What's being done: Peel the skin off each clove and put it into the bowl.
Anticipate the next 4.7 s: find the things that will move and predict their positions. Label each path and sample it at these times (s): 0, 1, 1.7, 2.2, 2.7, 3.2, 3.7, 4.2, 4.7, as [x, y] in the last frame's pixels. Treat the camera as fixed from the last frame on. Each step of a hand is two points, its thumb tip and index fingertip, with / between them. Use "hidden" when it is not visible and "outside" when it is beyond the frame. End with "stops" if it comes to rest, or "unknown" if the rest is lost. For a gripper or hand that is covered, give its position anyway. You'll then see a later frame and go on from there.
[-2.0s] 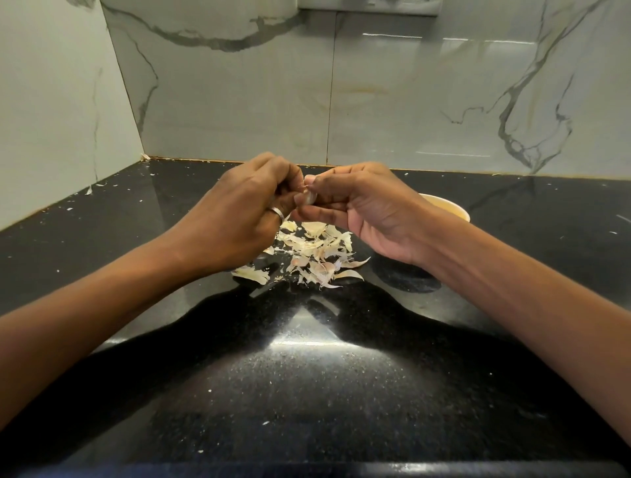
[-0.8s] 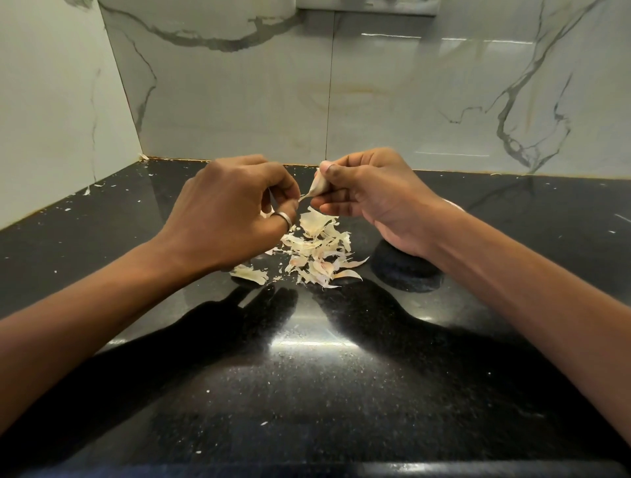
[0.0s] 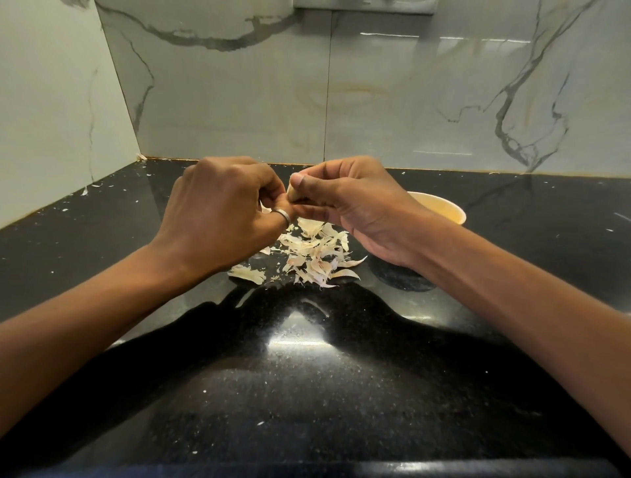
garlic clove: [294, 192] [292, 185] [294, 188] [295, 194] [294, 192] [303, 184] [305, 182] [308, 181] [302, 185]
left hand: [297, 198]/[284, 203] [276, 190]/[283, 205] [286, 177]/[289, 189] [288, 186]/[290, 193] [276, 192]/[289, 199] [273, 188]/[278, 195] [268, 184]/[272, 192] [283, 200]/[303, 182] [292, 191]/[292, 193]
right hand: [297, 184]/[294, 197] [307, 191]/[290, 191] [307, 192]/[289, 189] [296, 199]/[286, 195] [296, 200]/[282, 192] [303, 188]/[293, 176] [308, 186]/[297, 171] [309, 184]/[296, 168] [304, 187]/[295, 169]

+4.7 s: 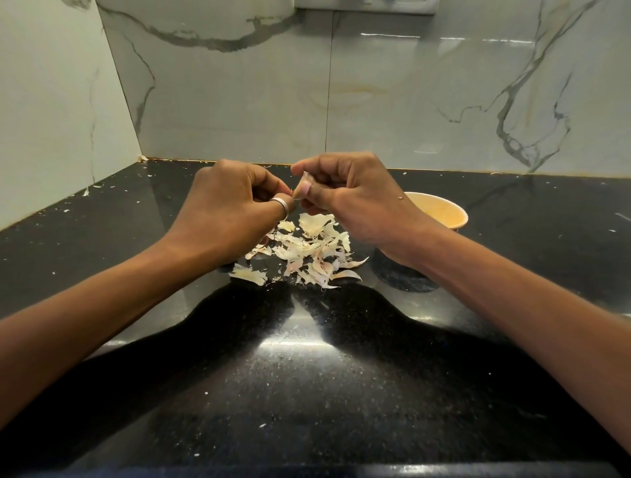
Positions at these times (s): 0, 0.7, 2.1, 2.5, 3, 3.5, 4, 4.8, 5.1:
garlic clove: [303, 186] [306, 182] [292, 197] [291, 197] [296, 197] [298, 191] [296, 192] [296, 195] [292, 199]
left hand: [293, 192]/[293, 194] [287, 190]/[295, 199] [288, 189]/[287, 189] [279, 190]/[287, 195] [293, 190]/[294, 190] [286, 180]/[284, 189] [293, 184]/[291, 186] [294, 192]/[296, 195] [287, 197]/[285, 208]
right hand: [305, 188]/[296, 170] [314, 191]/[299, 173] [288, 200]/[292, 197] [286, 200]/[292, 198] [290, 202]/[295, 194] [295, 200]/[297, 188] [293, 195]/[295, 187] [298, 201]/[287, 194] [298, 206]/[286, 203]

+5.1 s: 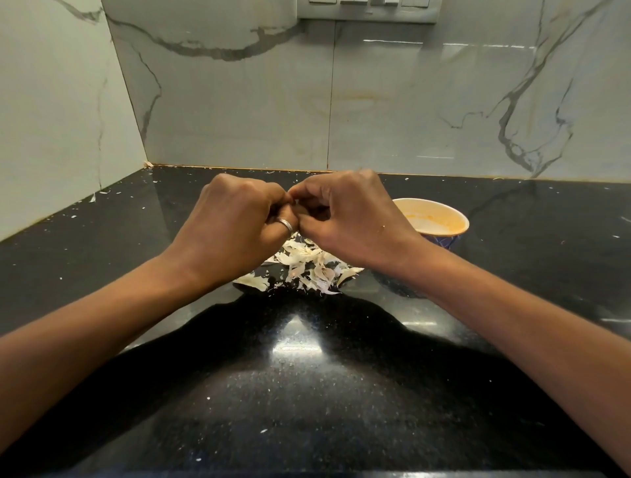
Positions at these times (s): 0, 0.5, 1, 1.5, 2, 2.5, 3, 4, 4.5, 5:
garlic clove: [295, 206] [294, 208] [301, 198] [296, 199] [300, 202] [298, 207] [300, 203] [300, 222] [299, 216] [293, 196]
left hand: [289, 204]/[287, 214] [284, 204]/[296, 210] [293, 205]/[302, 200] [303, 207]/[308, 191] [297, 210]/[307, 193] [301, 217]/[308, 198] [302, 214]/[313, 197] [296, 233]/[315, 183] [289, 232]/[312, 178] [304, 211]/[292, 151]
right hand: [300, 213]/[288, 210] [296, 208]/[284, 206] [296, 203]/[297, 197] [309, 198]/[303, 205] [309, 202]/[305, 208] [307, 203]/[302, 211] [309, 199]/[306, 209] [314, 219]/[334, 235] [316, 207]/[327, 227] [307, 208]/[301, 213]

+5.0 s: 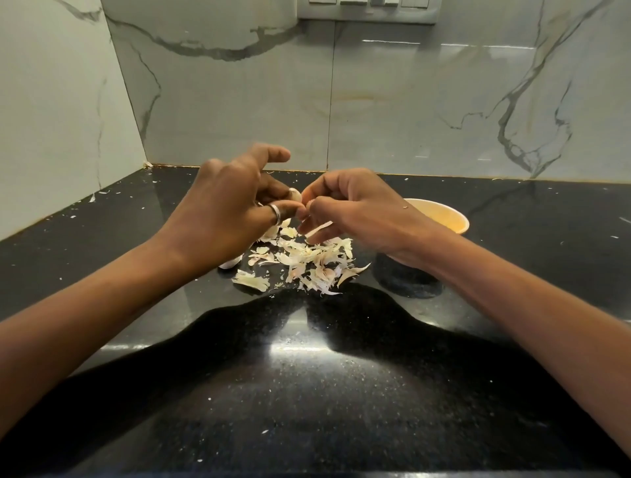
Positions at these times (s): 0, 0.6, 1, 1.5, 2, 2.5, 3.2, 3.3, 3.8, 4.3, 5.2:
garlic clove: [294, 196] [300, 188] [302, 192] [300, 208] [299, 207] [297, 204] [313, 194] [317, 191] [317, 193] [308, 205] [307, 205]
left hand: [305, 211]/[293, 151] [299, 193]/[290, 173] [293, 192]/[294, 180] [290, 209]/[290, 200] [288, 209]/[289, 203] [289, 209]/[290, 202] [301, 218]/[297, 214] [301, 222]/[297, 216] [291, 226]/[289, 216] [293, 211]/[295, 200] [290, 207]/[287, 199]
right hand: [307, 208]/[301, 213] [299, 207]/[306, 190] [303, 205]/[301, 193] [304, 220]/[301, 213] [303, 218]/[300, 212] [302, 207]/[300, 210] [316, 197]/[313, 204] [320, 192]/[315, 198] [322, 193]/[314, 196] [310, 201]/[305, 210] [310, 202]/[303, 209]

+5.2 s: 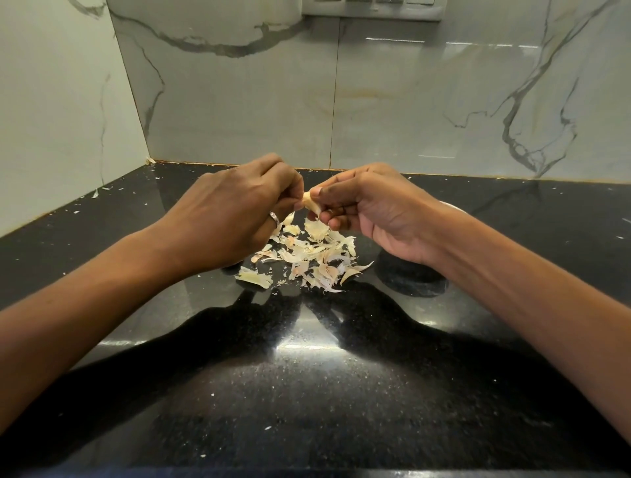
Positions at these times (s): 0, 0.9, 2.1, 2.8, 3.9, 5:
left hand: [294, 205]/[291, 196] [295, 206]/[296, 200] [298, 210]/[295, 198] [297, 217]/[296, 207] [300, 215]/[301, 203] [293, 220]/[286, 213]
right hand: [314, 200]/[307, 206] [312, 202]/[306, 212] [318, 198]/[312, 200] [314, 204]/[307, 207] [312, 201]/[306, 203] [325, 196]/[313, 191]

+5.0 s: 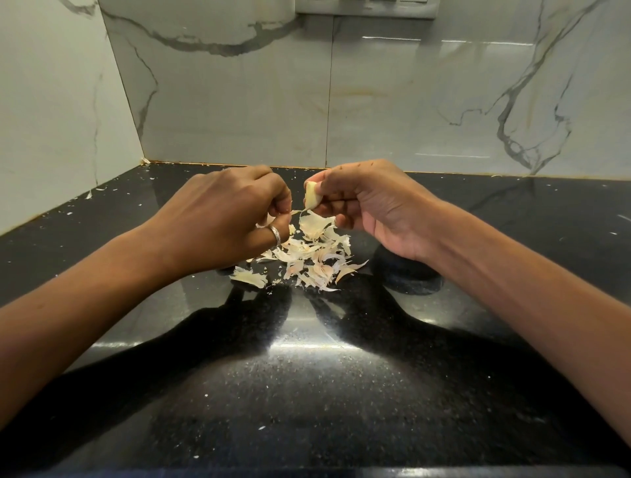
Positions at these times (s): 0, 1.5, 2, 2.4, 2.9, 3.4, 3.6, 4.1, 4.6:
garlic clove: [312, 194] [297, 201] [298, 202] [296, 207] [299, 199] [303, 192] [299, 193] [299, 189] [299, 197]
left hand: [287, 219]/[280, 212] [291, 194]/[294, 192] [289, 192]/[291, 196] [288, 203]/[291, 210] [296, 200]/[299, 203] [294, 207]/[295, 206] [292, 208]/[291, 213] [284, 198]/[287, 209] [285, 201]/[289, 213]
right hand: [319, 195]/[307, 190] [298, 212]/[286, 197] [298, 207]/[284, 191] [299, 212]/[300, 216] [297, 203]/[294, 193] [303, 201]/[302, 190] [297, 201]/[299, 195] [302, 191]/[295, 188] [305, 195]/[295, 194]

